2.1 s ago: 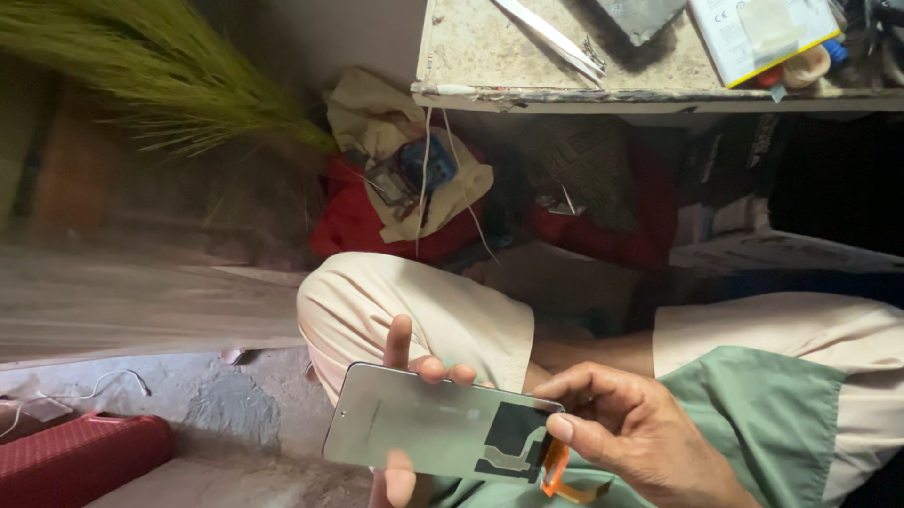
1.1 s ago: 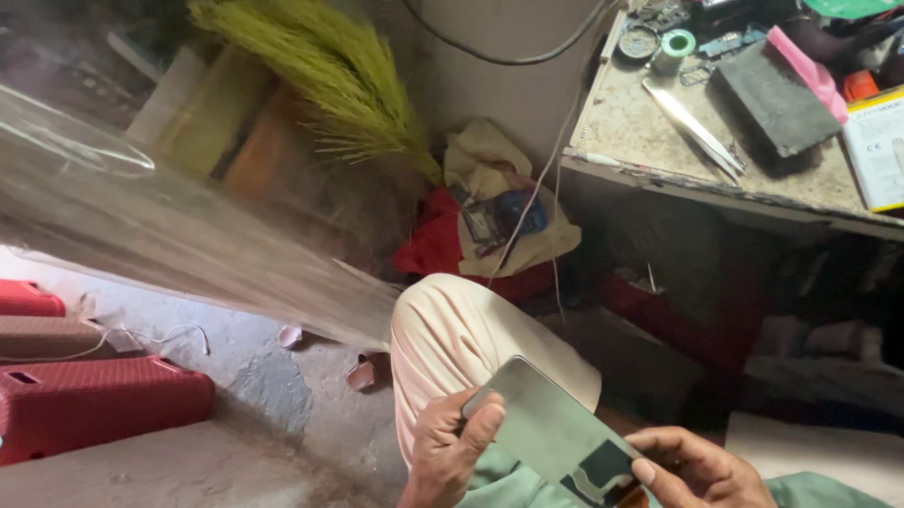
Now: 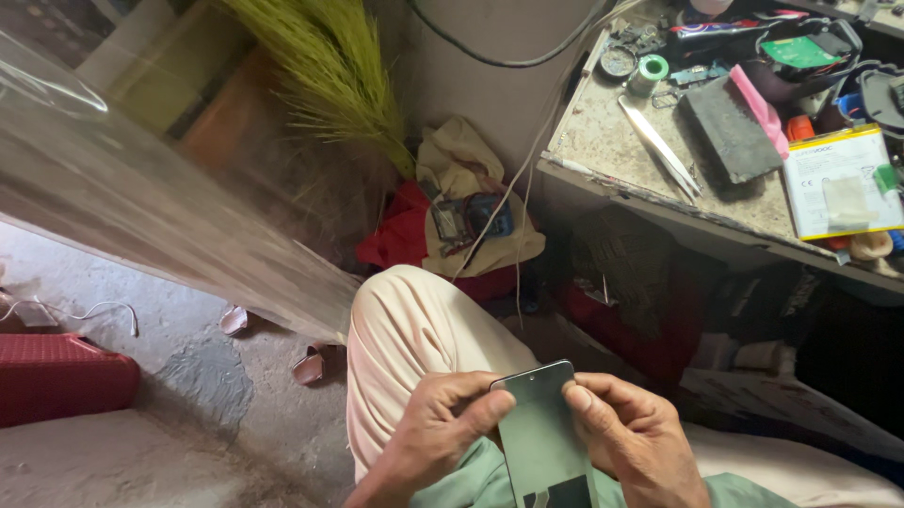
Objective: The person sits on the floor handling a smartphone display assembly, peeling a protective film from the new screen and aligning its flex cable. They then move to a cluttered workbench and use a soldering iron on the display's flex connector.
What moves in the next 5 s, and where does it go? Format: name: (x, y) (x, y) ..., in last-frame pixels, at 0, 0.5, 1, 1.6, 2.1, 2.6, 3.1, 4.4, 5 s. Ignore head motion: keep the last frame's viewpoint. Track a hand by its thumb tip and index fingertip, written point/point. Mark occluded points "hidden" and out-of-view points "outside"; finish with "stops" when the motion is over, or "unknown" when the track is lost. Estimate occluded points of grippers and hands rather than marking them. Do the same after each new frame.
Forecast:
smartphone display with orange flex cable: (545, 446) (547, 450) (546, 444) (558, 429) (578, 460) (589, 430) (557, 439) (588, 487) (581, 486)
left hand: (507, 402)/(523, 406) (506, 403)/(517, 402) (510, 404)/(515, 400) (536, 398)/(544, 399) (546, 448)/(541, 440) (478, 468)/(519, 384) (530, 447)/(538, 424) (538, 451)/(549, 414) (531, 442)/(544, 428)
right hand: (579, 397)/(561, 387) (580, 393)/(559, 387) (583, 395)/(563, 385) (604, 375)/(596, 359) (632, 430)/(616, 426) (658, 433)/(648, 418) (586, 436)/(577, 432) (603, 401)/(585, 402) (602, 404)/(580, 401)

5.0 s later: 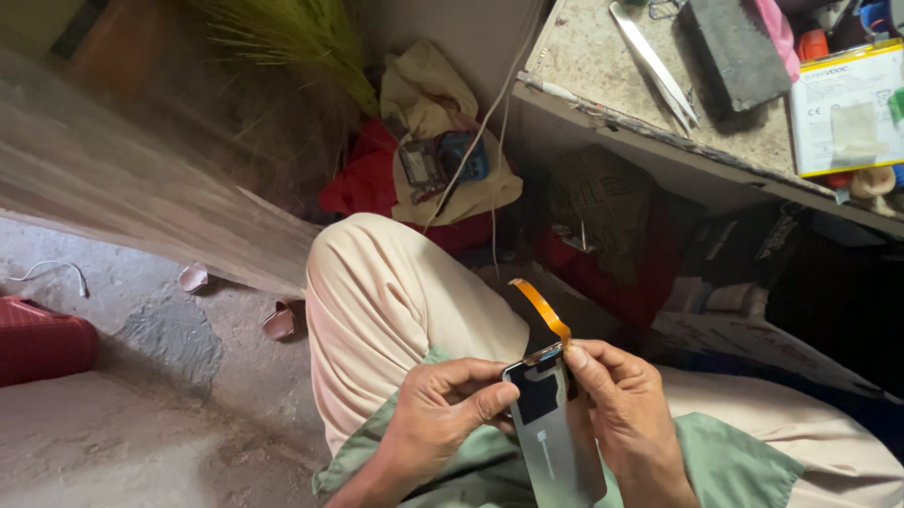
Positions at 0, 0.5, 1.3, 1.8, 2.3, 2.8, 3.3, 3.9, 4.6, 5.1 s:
smartphone display with orange flex cable: (555, 430) (556, 433) (531, 441) (530, 436) (539, 426) (531, 377) (530, 378) (530, 376) (528, 377) (508, 389)
left hand: (506, 392)/(519, 377) (503, 385)/(514, 357) (479, 371)/(493, 364) (478, 367)/(492, 366) (491, 347)/(503, 334) (483, 302)/(493, 298) (481, 301)/(490, 294) (479, 302)/(490, 293) (473, 306)/(484, 297) (426, 361)/(426, 343)
right hand: (577, 351)/(556, 349) (577, 356)/(556, 338) (556, 378)/(549, 349) (560, 379)/(548, 352) (573, 366)/(551, 346) (564, 393)/(542, 367) (566, 396)/(545, 368) (565, 402)/(551, 372) (560, 395)/(545, 367) (553, 381)/(540, 362)

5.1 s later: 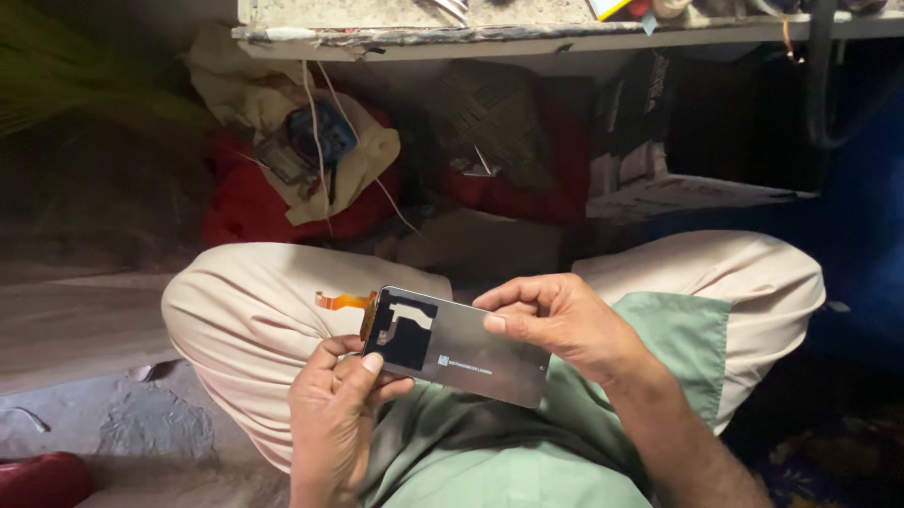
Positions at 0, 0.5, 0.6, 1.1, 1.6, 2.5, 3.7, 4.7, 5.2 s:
smartphone display with orange flex cable: (458, 347) (445, 331) (433, 319) (429, 318) (446, 312) (484, 304) (487, 320) (490, 311) (488, 308)
left hand: (370, 357)/(366, 337) (360, 354)/(351, 335) (349, 351)/(338, 333) (347, 356)/(337, 336) (345, 352)/(358, 330) (389, 319)/(412, 315) (396, 341)/(393, 329) (417, 317)/(423, 310) (441, 314)/(446, 306)
right hand: (491, 322)/(477, 308) (512, 301)/(489, 286) (513, 317)/(489, 284) (501, 329)/(481, 310) (517, 320)/(497, 303) (550, 304)/(532, 294) (562, 308)/(541, 297) (559, 301)/(537, 281) (475, 324)/(482, 301)

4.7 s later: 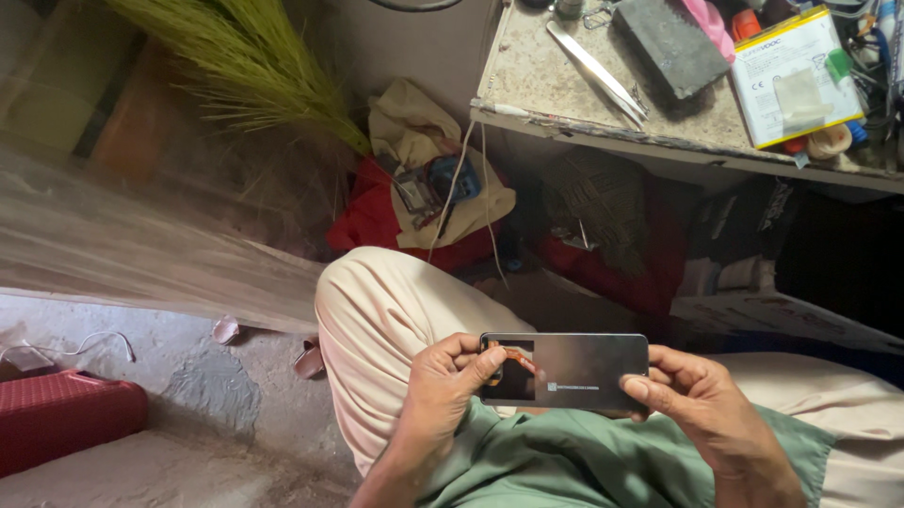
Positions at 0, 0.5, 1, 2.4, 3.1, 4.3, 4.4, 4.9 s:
smartphone display with orange flex cable: (564, 371) (563, 368) (610, 398) stops
left hand: (497, 354)/(501, 350) (515, 360)/(520, 355) (568, 382)/(571, 383) (568, 386)/(568, 380) (572, 383)/(575, 376) (577, 377)/(578, 381) (581, 382)/(584, 378) (580, 375)/(569, 391)
right hand: (633, 383)/(613, 357) (547, 379)/(558, 359) (592, 391)/(595, 390) (594, 386)/(601, 396) (596, 381)/(605, 392) stops

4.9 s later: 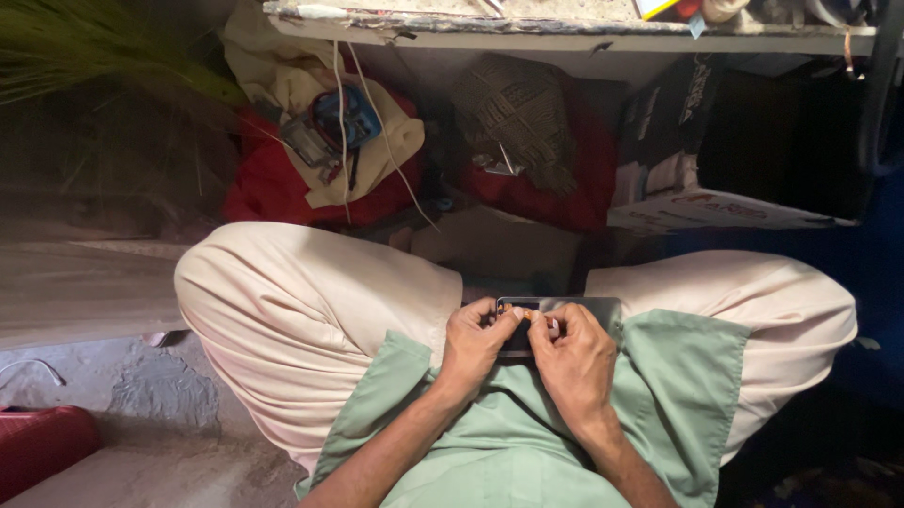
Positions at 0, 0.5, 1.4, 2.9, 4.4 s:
left hand: (521, 309)/(514, 326) (522, 307)/(516, 324) (512, 305)/(518, 321) (517, 317)/(525, 316) (519, 305)/(516, 305)

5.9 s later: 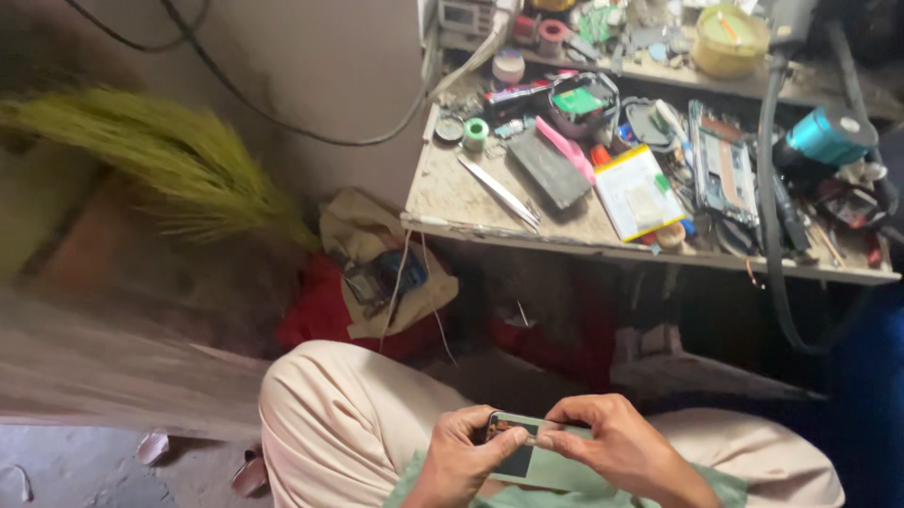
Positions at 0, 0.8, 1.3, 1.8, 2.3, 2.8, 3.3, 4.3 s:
smartphone display with orange flex cable: (544, 454) (426, 272) (367, 264) (386, 259) (376, 237) (411, 247) (450, 227) (467, 223)
metal tweezers: (499, 190) (499, 190) (499, 190) (499, 190) (499, 190) (533, 174) (609, 186) (628, 205)
left hand: (521, 433)/(509, 444) (376, 273)/(377, 268) (303, 273)/(301, 265) (329, 260)/(326, 251) (324, 244)/(322, 245) (360, 254)/(361, 249) (410, 235)/(406, 237) (386, 289)/(387, 254)
right hand: (545, 441)/(550, 428) (642, 411)/(627, 387) (763, 507)/(717, 454) (762, 414)/(745, 387) (538, 214)/(541, 201) (558, 183)/(572, 175) (640, 223)/(646, 217) (664, 246)/(676, 249)

